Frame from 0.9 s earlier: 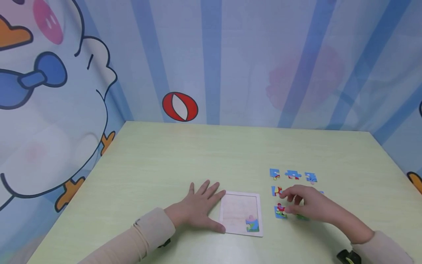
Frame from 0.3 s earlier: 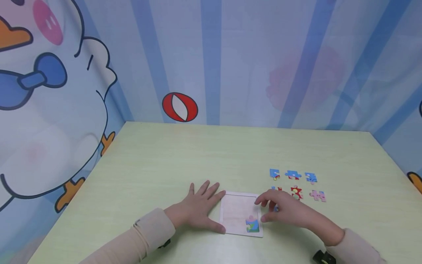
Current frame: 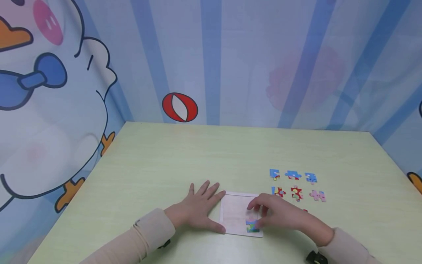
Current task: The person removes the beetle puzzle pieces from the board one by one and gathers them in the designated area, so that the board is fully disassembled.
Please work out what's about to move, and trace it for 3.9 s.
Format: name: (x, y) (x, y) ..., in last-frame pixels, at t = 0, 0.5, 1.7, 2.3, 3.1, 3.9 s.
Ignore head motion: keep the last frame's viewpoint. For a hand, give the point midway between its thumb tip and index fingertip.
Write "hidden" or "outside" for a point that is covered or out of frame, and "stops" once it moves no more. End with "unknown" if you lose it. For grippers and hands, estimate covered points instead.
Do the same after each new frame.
blue, green and pink corner puzzle piece: (252, 225) (252, 225) (252, 223) (258, 220) (310, 211) (324, 215)
right hand: (247, 211) (244, 216) (245, 220) (252, 211) (299, 202) (312, 204)

